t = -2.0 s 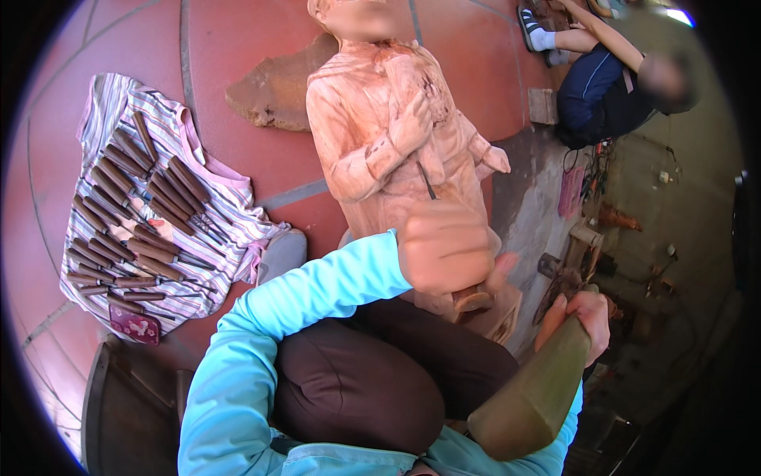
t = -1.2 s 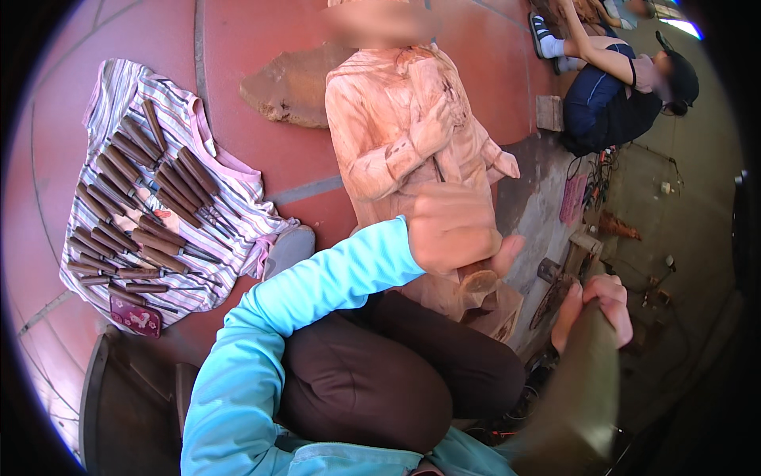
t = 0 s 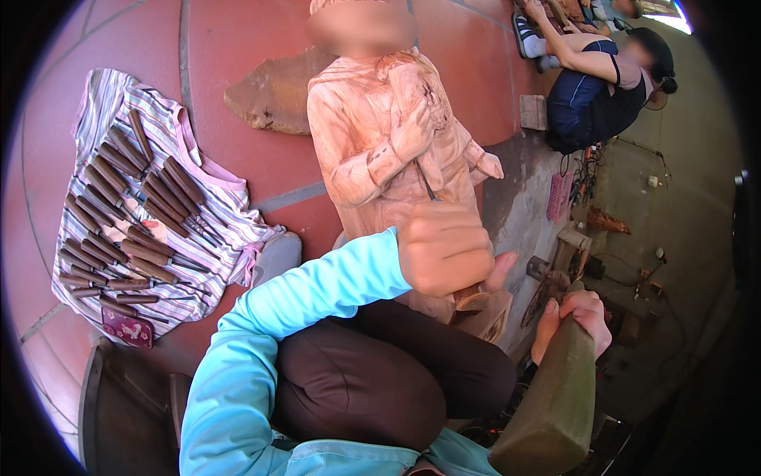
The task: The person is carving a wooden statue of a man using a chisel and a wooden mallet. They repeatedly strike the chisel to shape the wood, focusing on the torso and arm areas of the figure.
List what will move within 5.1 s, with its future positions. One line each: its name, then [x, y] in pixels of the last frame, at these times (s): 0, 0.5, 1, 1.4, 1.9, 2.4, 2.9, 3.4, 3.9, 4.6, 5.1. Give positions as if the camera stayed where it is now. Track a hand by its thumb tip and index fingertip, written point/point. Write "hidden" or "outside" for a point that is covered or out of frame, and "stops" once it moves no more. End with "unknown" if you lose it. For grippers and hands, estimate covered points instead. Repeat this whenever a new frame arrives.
green wooden mallet: [559, 383] [522, 349] [562, 372] [538, 355] [546, 367] [551, 359] [533, 368] [496, 334] [493, 363] [491, 342] [508, 373]
wood-handled chisel: [448, 244] [437, 239] [449, 230] [452, 263] [439, 239] [447, 227] [452, 247] [436, 241] [428, 254] [430, 277] [438, 260]
left hand: [496, 251]/[463, 265] [483, 250]/[450, 261] [495, 236]/[459, 251] [504, 283]/[463, 298] [487, 246]/[458, 256] [498, 225]/[470, 240] [496, 259]/[467, 273] [481, 233]/[457, 250] [461, 258]/[446, 269] [454, 305]/[434, 314] [464, 257]/[452, 266]
right hand: [549, 304]/[575, 314] [560, 268]/[573, 273] [556, 283]/[575, 281] [561, 279]/[578, 287] [555, 281]/[570, 288] [563, 275]/[581, 272] [557, 290]/[574, 300] [548, 285]/[563, 275] [530, 316]/[540, 315] [518, 311]/[524, 314] [526, 321]/[539, 332]

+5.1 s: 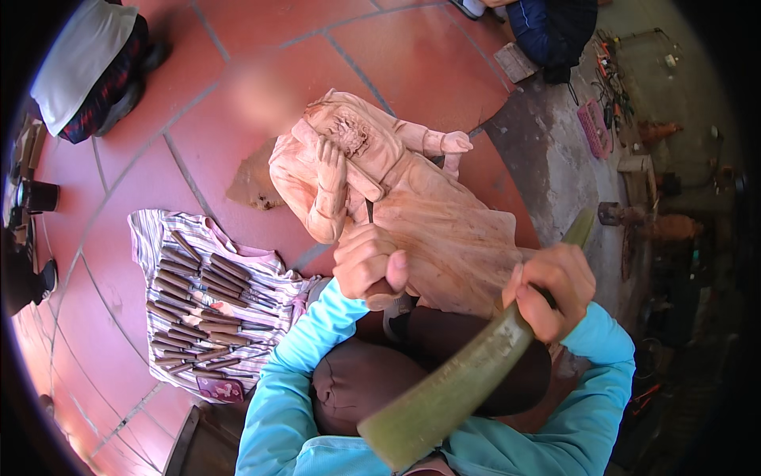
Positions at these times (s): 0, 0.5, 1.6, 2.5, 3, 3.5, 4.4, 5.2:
green wooden mallet: [493, 351] [485, 275] [486, 134] [443, 104] [448, 94] [439, 96] [436, 112] [450, 93]
wood-handled chisel: [376, 256] [322, 236] [352, 118] [352, 121] [364, 95] [354, 124] hidden [365, 123]
left hand: [404, 244]/[393, 257] [323, 219]/[318, 244] [366, 86]/[356, 120] [388, 109]/[384, 115] [389, 80]/[379, 102] [376, 110]/[378, 111] [387, 124]/[386, 119] [391, 112]/[390, 117]
right hand: [513, 285]/[510, 294] [509, 255]/[513, 244] [498, 168]/[507, 136] [483, 126]/[485, 82] [481, 135]/[485, 99] [490, 115]/[488, 74] [489, 123]/[488, 86] [491, 133]/[501, 94]

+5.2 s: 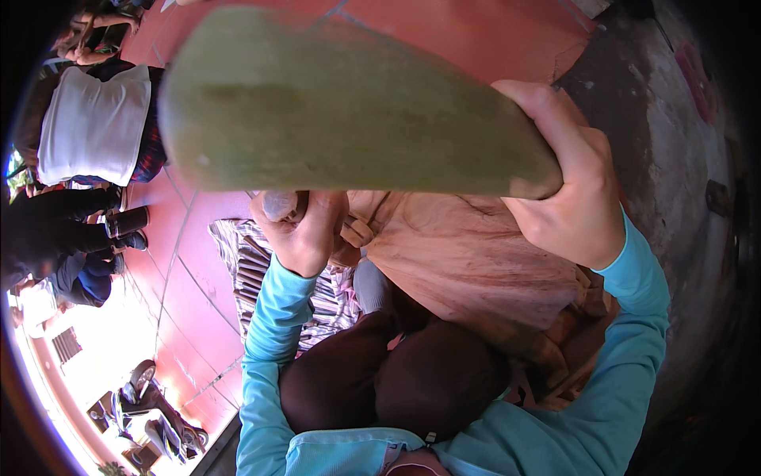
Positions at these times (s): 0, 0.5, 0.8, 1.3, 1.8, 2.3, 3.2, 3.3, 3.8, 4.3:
green wooden mallet: [386, 125] [420, 177] [428, 124] [418, 149] [422, 133] [409, 142] [398, 143] [407, 139] [371, 106] [436, 149]
wood-handled chisel: [285, 207] [385, 278] [291, 221] [325, 218] [289, 218] [331, 209] [232, 175] [217, 170] [288, 186] [174, 200]
left hand: [323, 171]/[327, 176] [401, 223]/[394, 223] [328, 179]/[331, 196] [366, 194]/[369, 193] [321, 179]/[324, 184] [356, 174]/[357, 169] [327, 165]/[323, 166] [257, 128]/[261, 144] [330, 157]/[322, 170] [142, 161]/[159, 194]
right hand: [488, 162]/[483, 96] [517, 164]/[493, 117] [513, 161]/[512, 111] [518, 152]/[500, 98] [514, 158]/[513, 109] [507, 155]/[488, 99] [492, 153]/[469, 97] [507, 144]/[478, 98] [478, 132]/[453, 73] [511, 162]/[484, 116]

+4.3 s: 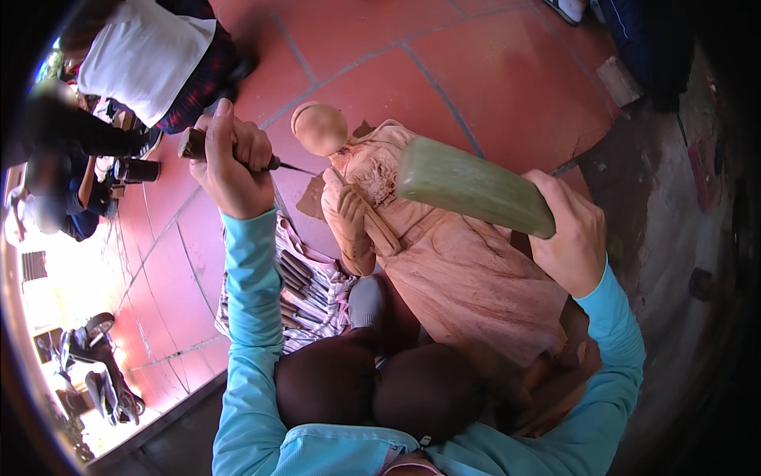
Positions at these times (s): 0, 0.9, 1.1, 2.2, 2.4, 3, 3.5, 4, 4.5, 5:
green wooden mallet: [482, 190] [520, 269] [516, 278] [492, 269] [491, 272] [402, 264] [362, 288] [374, 236] [376, 224] [407, 200]
wood-handled chisel: [244, 156] hidden hidden [275, 213] [289, 223] hidden hidden hidden hidden hidden
left hand: [228, 106]/[231, 144] [331, 371]/[327, 372] [326, 374]/[322, 374] [287, 179]/[293, 212] [314, 199]/[308, 226] [307, 218]/[314, 192] [325, 229]/[343, 211] [351, 212]/[358, 190] [353, 217]/[360, 194] [360, 212]/[367, 191]
right hand: [534, 215]/[526, 174] [515, 317]/[520, 277] [514, 319]/[523, 288] [498, 308]/[517, 285] [497, 312]/[513, 285] [482, 286]/[471, 221] [436, 295]/[441, 221] [490, 232]/[414, 168] [514, 237]/[463, 168] [527, 235]/[494, 158]

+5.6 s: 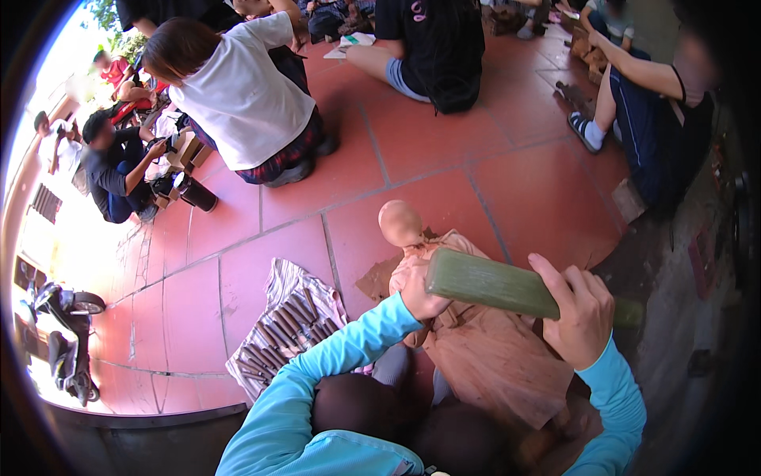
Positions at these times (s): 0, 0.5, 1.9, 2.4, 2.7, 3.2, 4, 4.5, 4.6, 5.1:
green wooden mallet: [517, 290] [510, 292] [503, 334] [501, 372] [488, 397] [485, 408] [473, 418] [484, 402] [481, 419] [475, 434]
wood-handled chisel: hidden hidden hidden [415, 321] [410, 319] [413, 330] [414, 338] [422, 344] [406, 372] [411, 353]
left hand: [459, 284]/[463, 275] [461, 290]/[464, 287] [452, 303]/[438, 305] [443, 315]/[427, 328] [431, 314]/[414, 324] [430, 328]/[418, 333] [434, 339]/[419, 343] [440, 365]/[423, 365] [429, 379]/[415, 375] [429, 362]/[417, 362]
right hand: [556, 301]/[545, 258] [552, 305]/[537, 261] [533, 322]/[526, 296] [509, 365]/[523, 326] [509, 379]/[492, 368] [493, 388]/[475, 384] [502, 369]/[482, 371] [513, 386]/[493, 378] [512, 396]/[493, 392] [506, 406]/[474, 415]

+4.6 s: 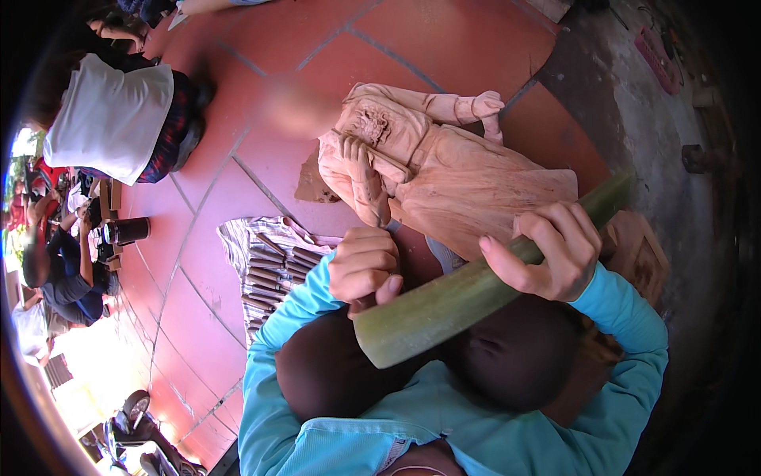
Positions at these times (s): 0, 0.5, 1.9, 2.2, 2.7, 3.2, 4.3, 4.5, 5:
green wooden mallet: [490, 283] [493, 308] [490, 279] [490, 296] [485, 301] [510, 252] [485, 288] [511, 250] [499, 311]
wood-handled chisel: [369, 268] [361, 243] [383, 257] [374, 247] [376, 244] [377, 239] [384, 238] [391, 236] [362, 238]
left hand: [400, 262]/[381, 266] [389, 242]/[375, 249] [414, 258]/[399, 268] [403, 249]/[388, 258] [402, 250]/[387, 260] [410, 245]/[389, 258] [413, 246]/[398, 251] [416, 247]/[402, 253] [389, 240]/[377, 246]
right hand: [513, 236]/[484, 243] [513, 253]/[476, 285] [483, 260]/[453, 274] [486, 275]/[455, 293] [471, 294]/[438, 312] [447, 280]/[414, 295] [451, 312]/[418, 332] [463, 273]/[430, 285] [493, 283]/[469, 306]

